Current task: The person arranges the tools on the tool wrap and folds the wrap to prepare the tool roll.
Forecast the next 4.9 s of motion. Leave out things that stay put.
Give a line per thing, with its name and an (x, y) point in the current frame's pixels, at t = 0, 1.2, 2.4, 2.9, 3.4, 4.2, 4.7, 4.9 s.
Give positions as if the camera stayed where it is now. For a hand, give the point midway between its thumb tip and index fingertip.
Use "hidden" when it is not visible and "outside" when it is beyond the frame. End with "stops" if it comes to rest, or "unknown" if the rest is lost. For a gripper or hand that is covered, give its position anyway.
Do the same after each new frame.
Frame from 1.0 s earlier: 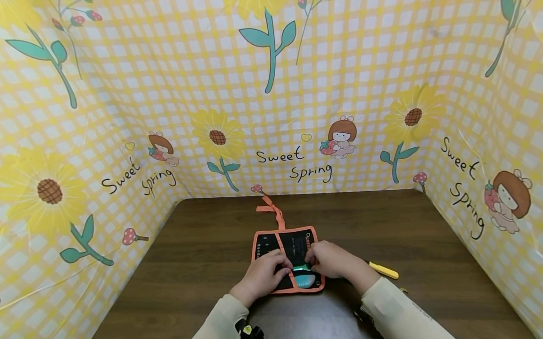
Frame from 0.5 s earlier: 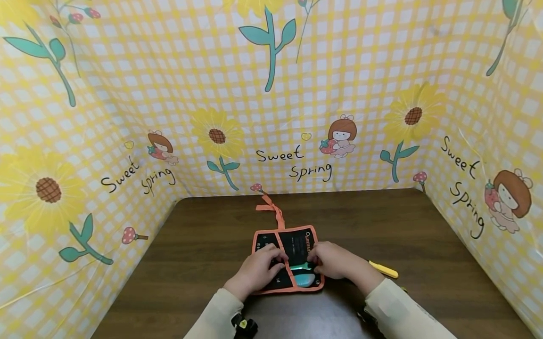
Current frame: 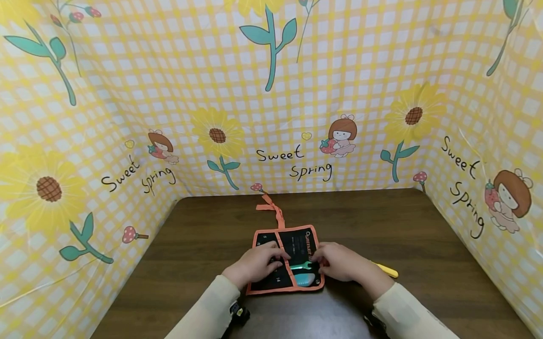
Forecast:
yellow-handled screwdriver: (384, 269) (384, 269) (373, 263) (372, 264) (367, 260) (343, 250) (330, 250) (325, 250)
right hand: (306, 264) (356, 256) (370, 269) (370, 268) (363, 263) (340, 252) (327, 250) (324, 250)

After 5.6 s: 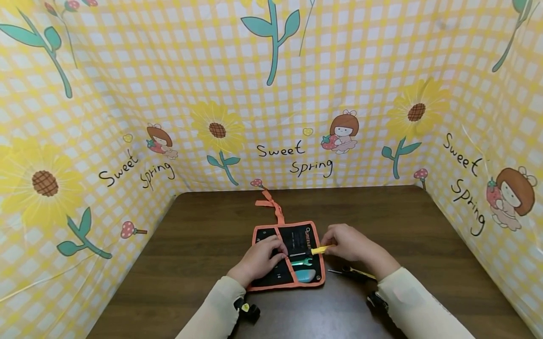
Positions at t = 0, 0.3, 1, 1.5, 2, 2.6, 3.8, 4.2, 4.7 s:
yellow-handled screwdriver: (317, 250) (313, 252) (306, 252) (300, 254) (299, 254) stops
right hand: (313, 250) (310, 251) (303, 250) (296, 252) (296, 252) (302, 251) (300, 253) stops

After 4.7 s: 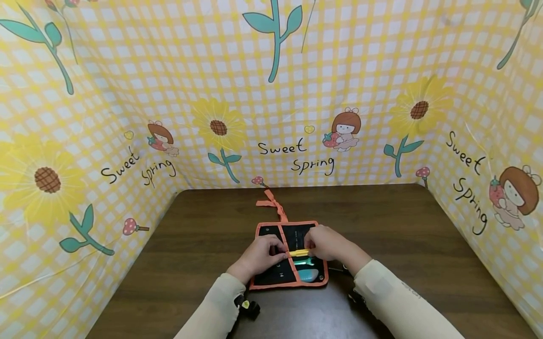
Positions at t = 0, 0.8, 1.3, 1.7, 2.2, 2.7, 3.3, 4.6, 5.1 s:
gold ratchet wrench: (354, 268) (354, 268) (354, 268) (354, 268) (354, 268) (354, 268) (354, 268) (381, 266) (380, 262)
right hand: (298, 251) (298, 249) (305, 249) (321, 246) (343, 248) (356, 254) (364, 265) (363, 268) (365, 262)

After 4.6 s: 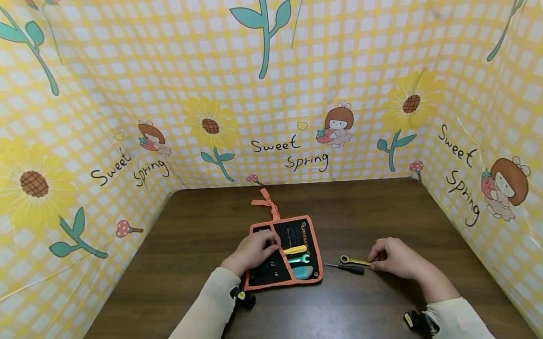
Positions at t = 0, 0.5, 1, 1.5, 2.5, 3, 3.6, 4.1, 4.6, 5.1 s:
gold ratchet wrench: (367, 264) (367, 259) (368, 256) (368, 245) (336, 231) (321, 231) (311, 236) (305, 240) stops
right hand: (358, 263) (360, 258) (358, 256) (358, 247) (329, 230) (314, 230) (303, 233) (298, 237) stops

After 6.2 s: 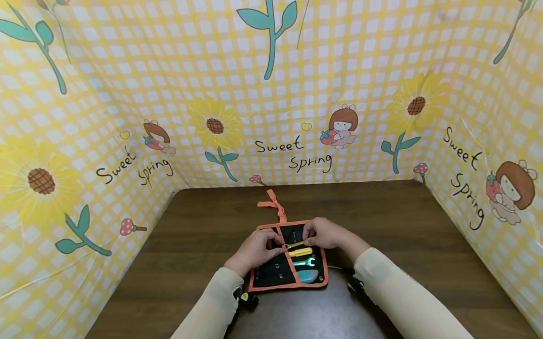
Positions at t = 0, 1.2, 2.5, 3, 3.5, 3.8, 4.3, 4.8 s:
right hand: (296, 241) (300, 244) (309, 241) (305, 244) (299, 243) stops

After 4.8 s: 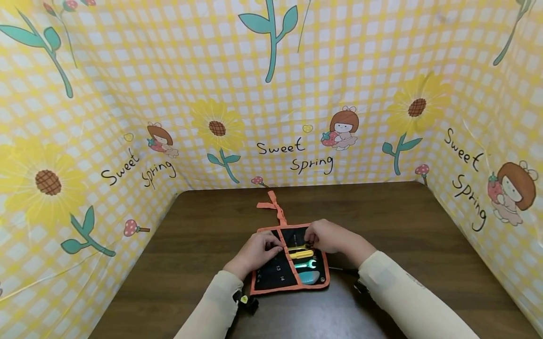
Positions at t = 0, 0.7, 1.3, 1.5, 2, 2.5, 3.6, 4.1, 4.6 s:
black screwdriver: (348, 271) (348, 271) (348, 271) (348, 271) (348, 271) (356, 270) (361, 263) (356, 256) (342, 242)
right hand: (300, 242) (331, 251) (351, 263) (355, 268) (359, 271) (352, 271) (361, 266) (356, 257) (341, 242)

